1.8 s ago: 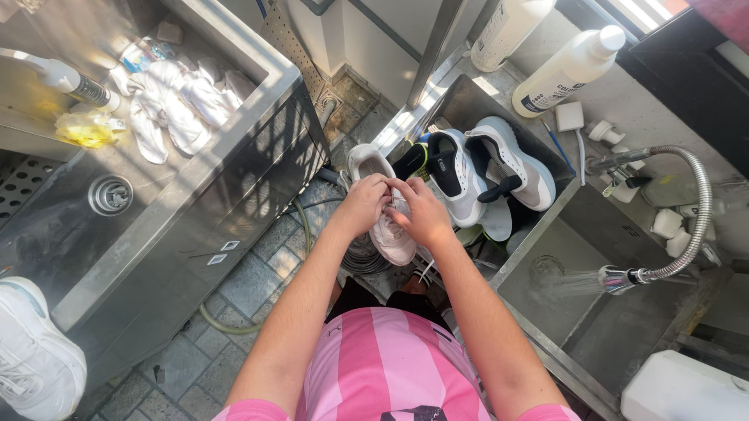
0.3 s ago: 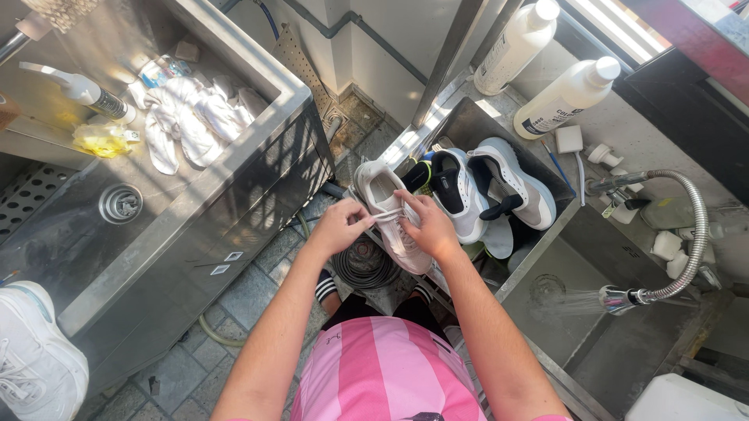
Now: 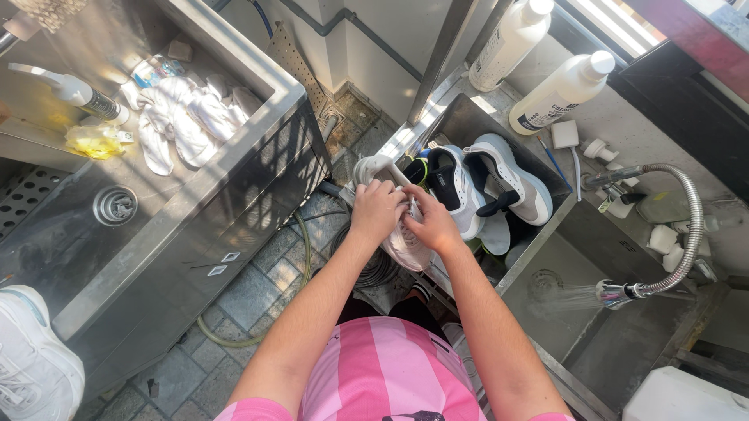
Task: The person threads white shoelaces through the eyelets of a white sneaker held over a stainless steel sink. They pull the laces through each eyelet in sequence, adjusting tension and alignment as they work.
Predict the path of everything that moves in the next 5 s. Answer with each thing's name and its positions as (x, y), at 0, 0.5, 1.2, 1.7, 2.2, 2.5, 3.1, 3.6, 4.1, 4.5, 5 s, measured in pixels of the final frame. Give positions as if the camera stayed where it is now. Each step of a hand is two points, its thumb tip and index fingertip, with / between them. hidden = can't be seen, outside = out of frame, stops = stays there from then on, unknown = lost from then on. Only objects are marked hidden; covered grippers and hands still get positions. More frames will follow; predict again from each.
white sneaker: (394, 214) (391, 221) (391, 221) (389, 223) (387, 222) (389, 222) (390, 221) (390, 222) (391, 224) (392, 226) (396, 236)
white shoelace: (404, 222) (397, 223) (366, 218) (394, 221) (388, 219) (389, 219) (396, 233) (397, 227) (399, 224) (400, 226) (402, 247)
left hand: (406, 207)/(404, 199) (395, 212)/(393, 210) (318, 223)/(321, 224) (395, 215)/(391, 209) (375, 199)/(372, 198) (379, 193)/(373, 193) (397, 205)/(388, 207) (397, 208)/(393, 210) (399, 219)/(398, 214) (403, 221)/(402, 213) (402, 224)/(403, 222)
right hand: (405, 219)/(406, 188) (404, 222)/(403, 199) (407, 220)/(406, 203) (398, 227)/(394, 202) (399, 226)/(397, 205) (394, 225)/(399, 205) (400, 219)/(407, 184) (400, 218)/(406, 209) (401, 224)/(407, 209) (408, 223)/(413, 224) (406, 224)/(410, 224)

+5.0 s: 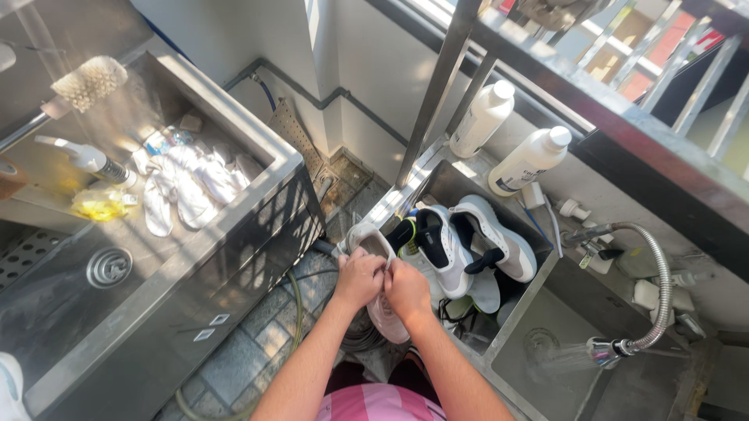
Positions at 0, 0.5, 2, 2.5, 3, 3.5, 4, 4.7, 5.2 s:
white sneaker: (378, 283) (385, 295) (381, 274) (381, 265) (367, 269) (372, 270) (369, 267) (368, 261) (366, 259)
white shoelace: (384, 295) (392, 302) (372, 271) (381, 262) (369, 273) (376, 274) (371, 275) (369, 263) (361, 253)
left hand: (383, 271)/(385, 269) (385, 275)/(382, 275) (363, 273)/(349, 273) (355, 226)/(353, 205) (359, 270)/(361, 259) (364, 273)/(360, 261) (359, 273)/(355, 261) (360, 267)/(357, 264) (357, 260)/(353, 248)
right hand: (388, 271)/(391, 271) (389, 286)/(389, 272) (388, 268)/(391, 267) (407, 252)/(411, 253) (370, 270)/(366, 261) (376, 261)/(377, 258) (369, 269)/(363, 262) (376, 269)/(367, 262) (367, 262)/(360, 256)

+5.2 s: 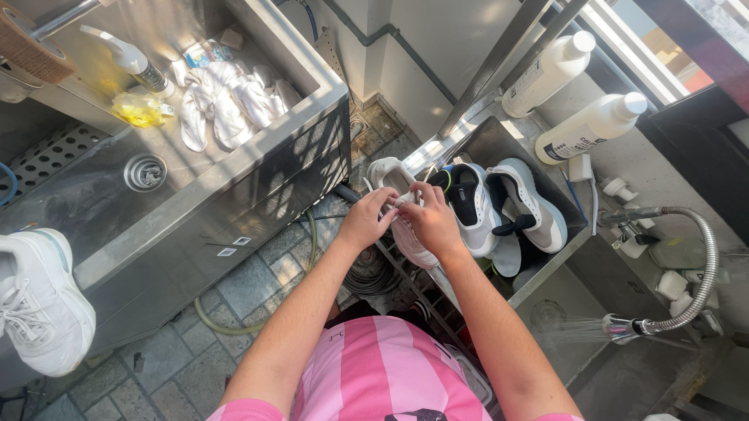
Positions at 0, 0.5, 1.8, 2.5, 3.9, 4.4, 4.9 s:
white shoelace: (400, 207) (417, 213) (401, 225) (405, 225) (397, 222) (408, 220) (407, 221)
left hand: (395, 214)/(392, 201) (392, 213)/(396, 207) (389, 235)/(382, 232) (397, 229)/(389, 214) (383, 219)/(384, 208) (393, 225)/(390, 213) (394, 229)/(392, 207)
right hand: (406, 216)/(401, 209) (438, 198)/(440, 200) (406, 216)/(408, 213) (409, 217)/(413, 215) (401, 207)/(403, 204) (419, 201)/(420, 201) (399, 214)/(397, 205)

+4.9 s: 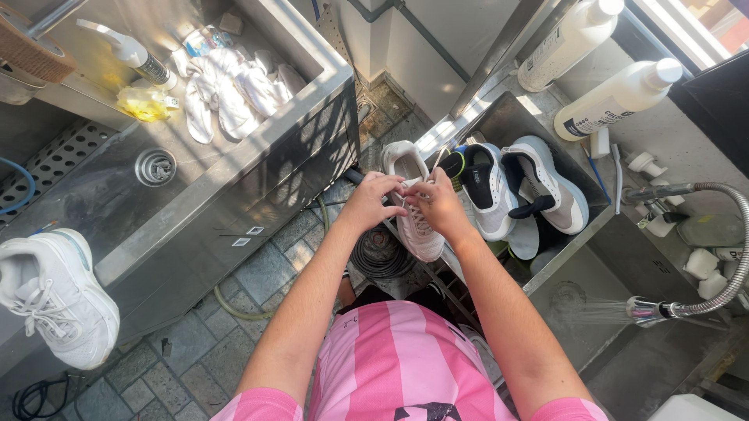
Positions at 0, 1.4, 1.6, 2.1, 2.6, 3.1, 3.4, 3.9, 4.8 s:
white shoelace: (417, 208) (411, 209) (411, 201) (445, 206) (420, 206) (419, 208) (396, 193) (386, 205) (432, 193)
left hand: (404, 216)/(401, 194) (409, 214)/(403, 195) (406, 212)/(403, 200) (402, 219)/(403, 199) (407, 213)/(402, 206) (409, 210)/(415, 209) (344, 181)/(352, 198) (333, 212)/(336, 218) (424, 201)/(424, 188)
right hand: (409, 200)/(406, 191) (407, 199)/(408, 196) (412, 190)/(415, 188) (494, 164)/(510, 152) (414, 220)/(417, 212) (424, 220)/(427, 213) (424, 214)/(427, 208) (424, 214)/(432, 200) (429, 212)/(445, 199)

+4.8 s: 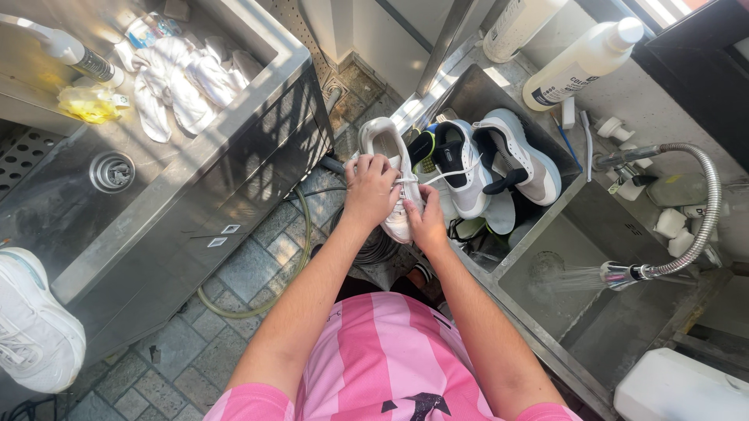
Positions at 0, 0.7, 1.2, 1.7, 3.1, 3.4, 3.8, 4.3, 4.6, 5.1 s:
white shoelace: (406, 181) (367, 175) (386, 193) (392, 195) (385, 201) (387, 195) (382, 192) (383, 193) (386, 190) (392, 194)
left hand: (399, 190)/(398, 177) (311, 159)/(330, 180) (370, 168)/(366, 143) (386, 179)/(391, 177) (387, 220)/(378, 238) (397, 210)/(377, 198) (402, 209)/(391, 210) (367, 163)/(351, 140) (382, 207)/(384, 185) (383, 211)/(371, 196)
right hand: (406, 200)/(421, 186) (405, 200)/(421, 183) (400, 190)/(397, 178) (411, 192)/(413, 188) (394, 207)/(404, 185) (392, 206)/(405, 184) (392, 207)/(403, 187) (390, 209)/(405, 192) (387, 205)/(388, 191) (413, 194)/(415, 191)

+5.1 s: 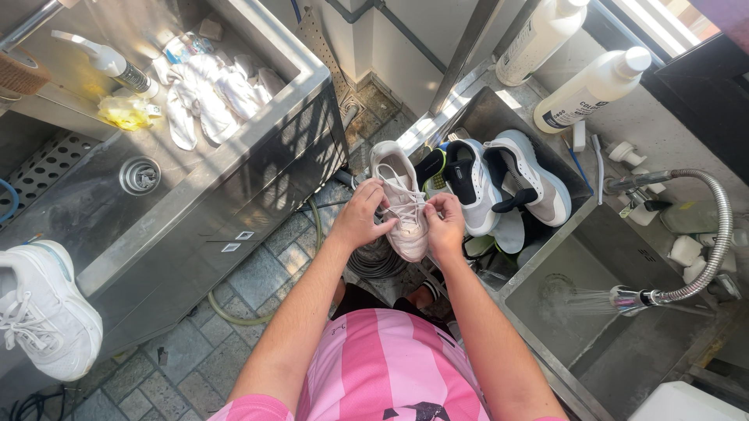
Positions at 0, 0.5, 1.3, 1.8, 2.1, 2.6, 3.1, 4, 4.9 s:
white shoelace: (404, 206) (400, 195) (412, 202) (402, 206) (450, 204) (391, 188) (392, 191) (405, 208) (411, 215)
left hand: (395, 222)/(383, 206) (395, 217)/(390, 203) (386, 205)/(389, 201) (383, 207)/(388, 206) (377, 208)/(382, 205) (392, 213)/(384, 203) (392, 211)/(386, 202) (408, 207)/(404, 205) (409, 245)/(400, 247)
right hand: (425, 207)/(427, 204) (402, 214)/(400, 202) (433, 208)/(437, 201) (412, 209)/(412, 209) (510, 192)/(510, 195) (397, 208)/(392, 198) (400, 202)/(402, 199) (393, 241)/(425, 194) (403, 225)/(431, 192)

